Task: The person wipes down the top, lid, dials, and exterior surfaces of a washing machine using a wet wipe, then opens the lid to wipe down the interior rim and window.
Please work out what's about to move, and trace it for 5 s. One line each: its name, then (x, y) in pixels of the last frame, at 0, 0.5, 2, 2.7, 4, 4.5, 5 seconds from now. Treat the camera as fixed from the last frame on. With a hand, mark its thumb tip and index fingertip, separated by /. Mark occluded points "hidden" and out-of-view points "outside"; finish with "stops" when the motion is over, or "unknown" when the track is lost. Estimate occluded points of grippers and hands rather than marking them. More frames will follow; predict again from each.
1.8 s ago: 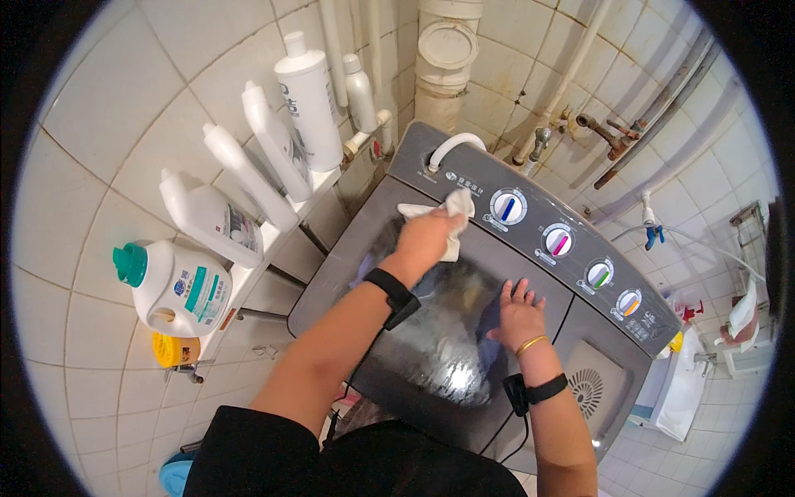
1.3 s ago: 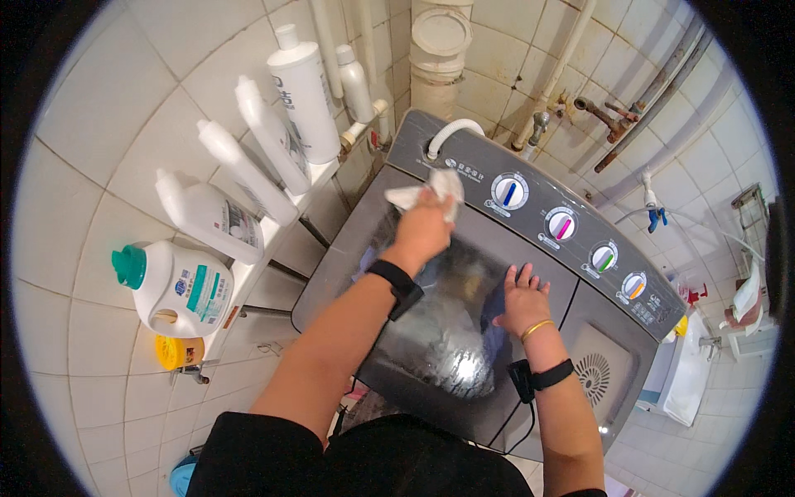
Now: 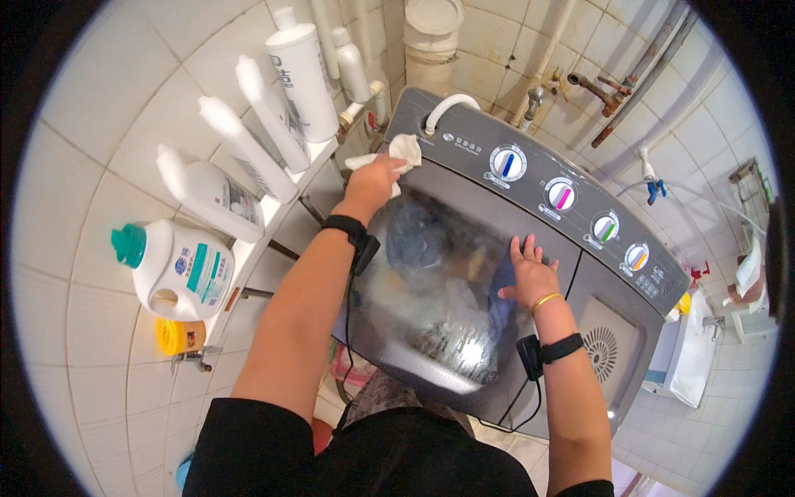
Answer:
white wet wipe: (394, 155) (448, 267) (509, 249) (469, 352) (435, 354) (396, 335) (450, 338)
left hand: (394, 182)/(403, 169) (442, 288)/(461, 275) (493, 283)/(523, 278) (442, 388)/(476, 392) (431, 396)/(459, 393) (385, 368)/(417, 372) (445, 377)/(470, 375)
right hand: (502, 296)/(515, 238) (496, 295)/(499, 251) (528, 316)/(538, 276) (489, 397)/(482, 385) (460, 385)/(450, 366) (444, 381)/(430, 358) (478, 366)/(467, 343)

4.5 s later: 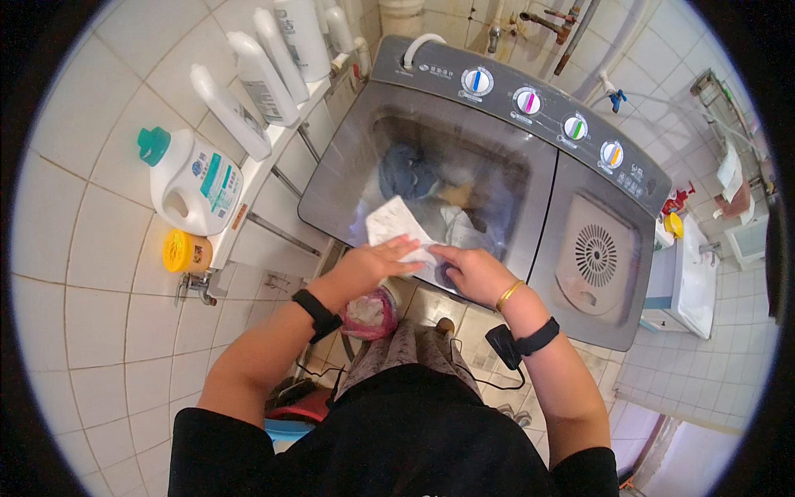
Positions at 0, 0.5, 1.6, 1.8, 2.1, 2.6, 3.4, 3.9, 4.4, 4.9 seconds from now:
white wet wipe: (400, 232) (451, 232) (475, 226) (478, 195) (510, 212) (504, 278) (434, 225) (456, 225) (401, 164) (398, 131)
left hand: (393, 271)/(425, 268) (453, 273)/(477, 269) (480, 265)/(499, 253) (477, 235)/(505, 219) (490, 248)/(526, 247) (489, 322)/(512, 321) (435, 271)/(458, 259) (438, 264)/(462, 251) (417, 208)/(443, 175) (410, 163)/(429, 138)
right hand: (453, 272)/(436, 249) (483, 252)/(468, 229) (513, 239)/(509, 209) (527, 235)/(522, 205) (552, 241)/(552, 206) (532, 251)/(525, 221) (477, 273)/(470, 240) (483, 271)/(476, 235) (487, 251)/(483, 210) (488, 242)/(486, 200)

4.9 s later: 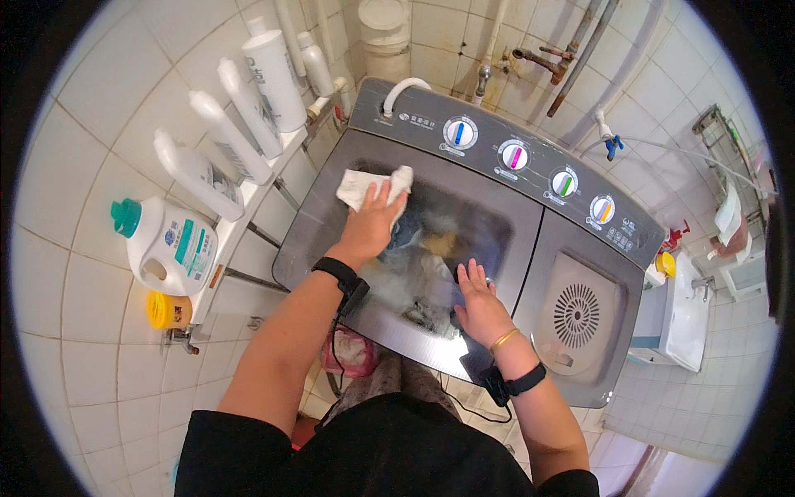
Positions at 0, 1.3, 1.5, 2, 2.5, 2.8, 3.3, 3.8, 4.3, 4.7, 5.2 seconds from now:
white wet wipe: (374, 188) (386, 163) (343, 167) (373, 162) (380, 173) (410, 195) (404, 197) (369, 147) (334, 136) (346, 143) (307, 206)
left hand: (386, 222)/(406, 195) (386, 194)/(408, 167) (361, 199)/(379, 166) (386, 193)/(405, 166) (387, 206)/(411, 178) (403, 231)/(436, 205) (396, 233)/(432, 211) (389, 182)/(410, 157) (357, 159)/(368, 132) (347, 161)/(346, 135) (309, 222)/(315, 196)
right hand: (461, 308)/(462, 265) (445, 302)/(454, 249) stops

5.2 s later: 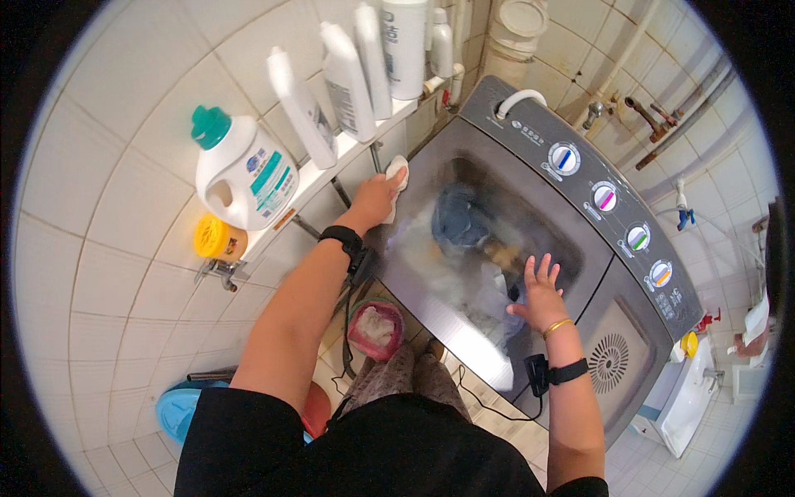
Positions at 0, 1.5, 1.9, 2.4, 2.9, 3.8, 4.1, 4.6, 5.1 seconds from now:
white wet wipe: (396, 178) (381, 273) (372, 255) (422, 315) (440, 332) (484, 358) (420, 291) (364, 243) (467, 283)
left hand: (393, 194)/(408, 171) (395, 274)/(367, 254) (381, 253)/(360, 239) (435, 314)/(405, 297) (449, 348)/(438, 328) (485, 383)/(498, 362) (427, 327)/(447, 304) (373, 276)/(393, 249) (460, 328)/(491, 314)
right hand: (512, 313)/(532, 259) (473, 317)/(484, 267) (471, 316)/(480, 269) (494, 355)/(495, 313) unknown

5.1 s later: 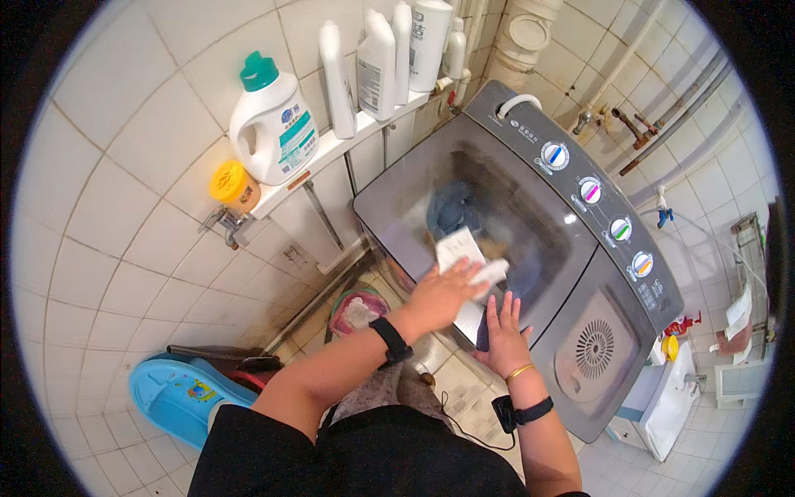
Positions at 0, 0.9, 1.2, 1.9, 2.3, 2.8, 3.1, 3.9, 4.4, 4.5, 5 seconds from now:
white wet wipe: (467, 256) (489, 225) (409, 169) (494, 190) (397, 163) (525, 213) (448, 148) (398, 256) (439, 313) (441, 305) (517, 245)
washing machine lid with window: (476, 225) (476, 225) (476, 225) (476, 225) (476, 225) (476, 225) (476, 225) (476, 225) (476, 225) (483, 225) (511, 192)
left hand: (459, 300)/(488, 287) (481, 264)/(508, 254) (418, 196)/(433, 177) (492, 224)/(512, 207) (413, 190)/(419, 166) (513, 248)/(537, 236) (461, 179)/(467, 156) (397, 244)/(380, 242) (437, 291)/(417, 284) (439, 288)/(420, 280) (519, 220)/(496, 206)

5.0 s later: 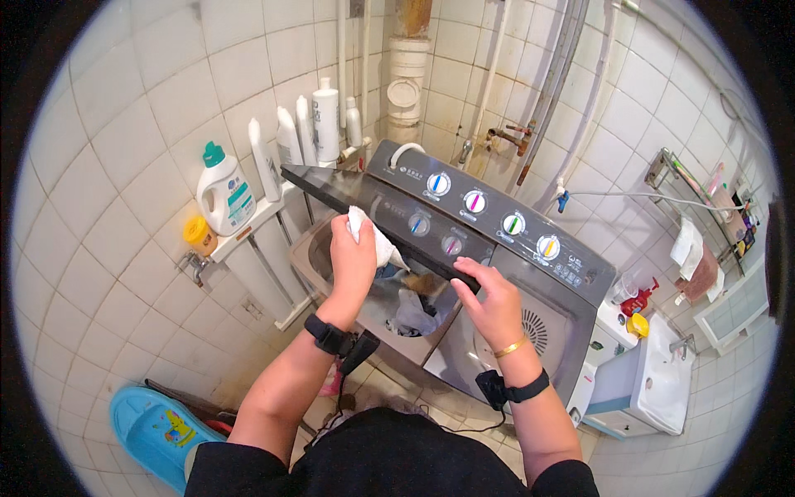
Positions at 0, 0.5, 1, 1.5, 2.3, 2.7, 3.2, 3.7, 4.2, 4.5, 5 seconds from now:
white wet wipe: (374, 240) (474, 192) (490, 183) (473, 93) (522, 102) (537, 110) (525, 137) (527, 136) (531, 139) (523, 152) (510, 177)
washing machine lid with window: (391, 217) (412, 170) (440, 164) (445, 162) stops
left hand: (366, 220)/(353, 217) (480, 190)/(470, 174) (492, 188)/(492, 169) (483, 107)/(476, 84) (520, 122)/(537, 113) (534, 136)/(550, 123) (515, 157)/(532, 146) (518, 158)/(535, 148) (526, 161)/(539, 150) (519, 176)/(536, 165) (507, 201)/(524, 186)
right hand: (455, 286)/(461, 263) (510, 209)/(518, 186) (547, 167)/(558, 156) (551, 151)/(561, 144) (543, 152)/(552, 141) (542, 155)/(550, 145) (544, 158)/(548, 147) (544, 162)/(549, 151) stops

